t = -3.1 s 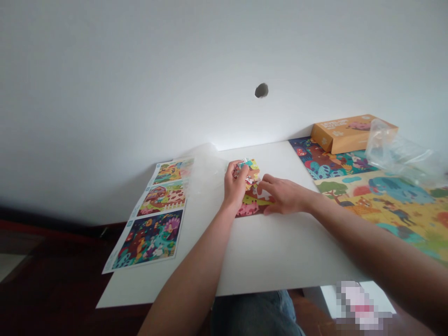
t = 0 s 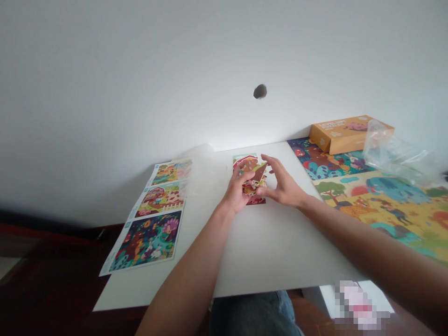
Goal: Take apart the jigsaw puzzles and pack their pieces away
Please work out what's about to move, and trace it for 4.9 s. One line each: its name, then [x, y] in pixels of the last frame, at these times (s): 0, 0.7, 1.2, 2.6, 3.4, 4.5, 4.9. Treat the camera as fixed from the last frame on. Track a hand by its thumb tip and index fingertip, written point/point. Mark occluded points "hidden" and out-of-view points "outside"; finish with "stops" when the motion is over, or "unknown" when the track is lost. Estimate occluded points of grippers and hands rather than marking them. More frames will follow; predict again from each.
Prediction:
bunch of loose jigsaw pieces: [251, 179] [239, 172] [236, 174] [251, 181] [240, 176] [246, 178] [247, 179]
farm jigsaw puzzle section: [250, 189] [250, 186] [250, 191] [257, 201] hidden [257, 202] [255, 204]
left hand: [256, 173]/[255, 163] [239, 164]/[240, 163] [238, 165]/[237, 166] [242, 163]/[257, 168] [243, 166]/[240, 167] [250, 168]/[248, 170] [251, 169]/[248, 171]
right hand: [256, 191]/[261, 159] [254, 211]/[252, 173] [263, 210]/[264, 204] [261, 180]/[259, 180] unknown

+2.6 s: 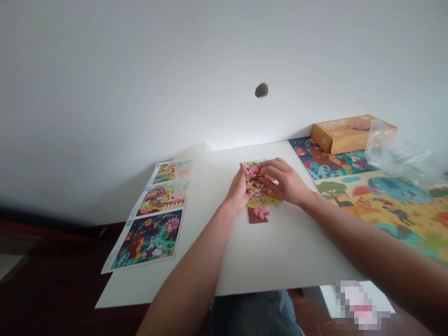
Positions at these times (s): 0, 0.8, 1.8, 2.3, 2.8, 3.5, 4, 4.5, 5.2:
bunch of loose jigsaw pieces: [252, 180] [241, 175] [247, 178] [248, 178] [249, 178] [249, 178] [251, 179] [250, 179] [249, 176]
left hand: [243, 162]/[258, 167] [244, 165]/[241, 166] [251, 168]/[249, 170] [252, 169]/[249, 170] [252, 168]/[250, 171] [252, 169]/[250, 170] [255, 170]/[254, 170] [253, 169]/[251, 169] [258, 172]/[255, 168]

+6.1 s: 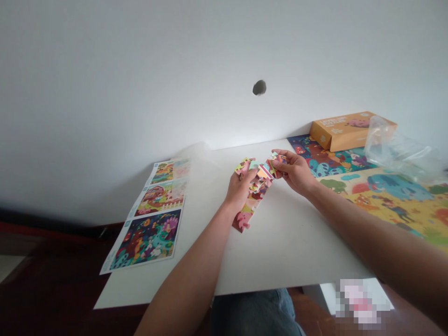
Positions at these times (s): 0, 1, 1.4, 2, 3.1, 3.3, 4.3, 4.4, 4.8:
bunch of loose jigsaw pieces: [248, 174] [253, 176] [258, 178] [258, 175] [270, 192] [269, 184] [270, 177] stops
clear plastic bag: [194, 167] [194, 167] [194, 167] [194, 167] [252, 165] [249, 163] [265, 154] [270, 161] [267, 174]
left hand: [258, 170]/[256, 161] [260, 172]/[256, 156] [243, 162]/[252, 153] [237, 162]/[249, 157] [246, 172]/[243, 161] [245, 171]/[244, 162] [280, 203]/[288, 183] [276, 196]/[269, 170] [237, 170]/[231, 164]
right hand: [273, 163]/[273, 154] [264, 169]/[262, 162] [259, 172]/[256, 164] [253, 192]/[256, 159] [281, 193]/[254, 180] [276, 186]/[253, 168] unknown

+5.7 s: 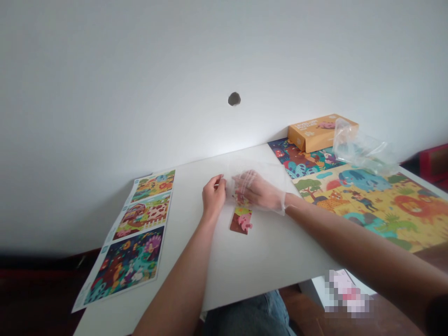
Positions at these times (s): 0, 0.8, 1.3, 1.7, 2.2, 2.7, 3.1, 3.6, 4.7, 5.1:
bunch of loose jigsaw pieces: [242, 188] [238, 189] [216, 181] [201, 179] [197, 182] stops
farm jigsaw puzzle section: [243, 214] [243, 214] [235, 200] [235, 198] [242, 193] [244, 187] [242, 191] [243, 193] [235, 215] [236, 220]
clear plastic bag: [255, 186] [252, 187] [223, 173] [202, 171] [201, 175] stops
left hand: [224, 179]/[224, 175] [226, 181]/[227, 187] [222, 180]/[214, 168] [216, 185]/[210, 169] [247, 206]/[250, 188] [248, 202]/[244, 181] [238, 192]/[241, 183] [234, 198]/[241, 183] [225, 194]/[229, 187] [226, 196]/[231, 190]
right hand: [240, 188]/[234, 184] [240, 191]/[242, 181] [245, 194]/[249, 172] [238, 213]/[242, 171] [251, 185]/[255, 175] [255, 176]/[258, 181] [252, 182]/[255, 187] [249, 196]/[243, 185] [237, 217]/[233, 201] [240, 220]/[238, 209]

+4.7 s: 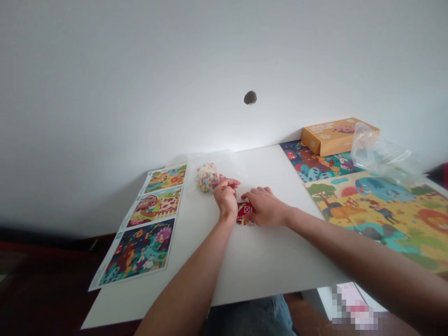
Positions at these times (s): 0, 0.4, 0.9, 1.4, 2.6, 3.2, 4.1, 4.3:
bunch of loose jigsaw pieces: [209, 177] [209, 177] [209, 177] [209, 177] [209, 177] [241, 179] [247, 183] [248, 183]
farm jigsaw puzzle section: [245, 214] [246, 218] [246, 224] [239, 227] [263, 185] [265, 170] [260, 173] hidden
clear plastic bag: [214, 171] [214, 171] [214, 171] [214, 171] [216, 174] [248, 177] [256, 183] [257, 184]
left hand: [235, 192]/[240, 185] [236, 194]/[241, 188] [229, 191]/[233, 186] [218, 188]/[217, 185] [239, 181]/[240, 182] [264, 205]/[260, 208] [273, 219]/[271, 220] [273, 217]/[270, 219]
right hand: [246, 216]/[243, 199] [249, 219]/[247, 208] [250, 226]/[241, 218] [238, 237]/[236, 207] [258, 184]/[258, 182] [263, 169]/[266, 169] [258, 180]/[254, 170] [256, 181]/[256, 167]

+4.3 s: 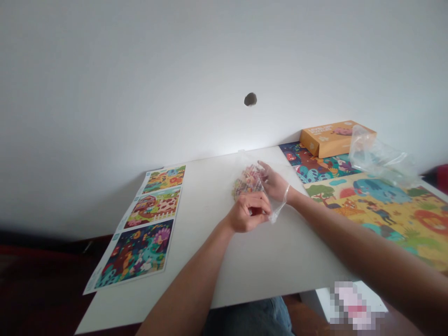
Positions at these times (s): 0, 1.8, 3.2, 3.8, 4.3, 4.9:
bunch of loose jigsaw pieces: [249, 184] [245, 185] [239, 181] [229, 173] [241, 177] [245, 164]
clear plastic bag: [258, 185] [260, 188] [253, 186] [233, 166] [246, 164] [243, 153]
left hand: [273, 218]/[270, 220] [277, 214]/[273, 216] [258, 196]/[263, 181] [226, 178]/[223, 172] [227, 185]/[231, 177] [243, 188]/[246, 175]

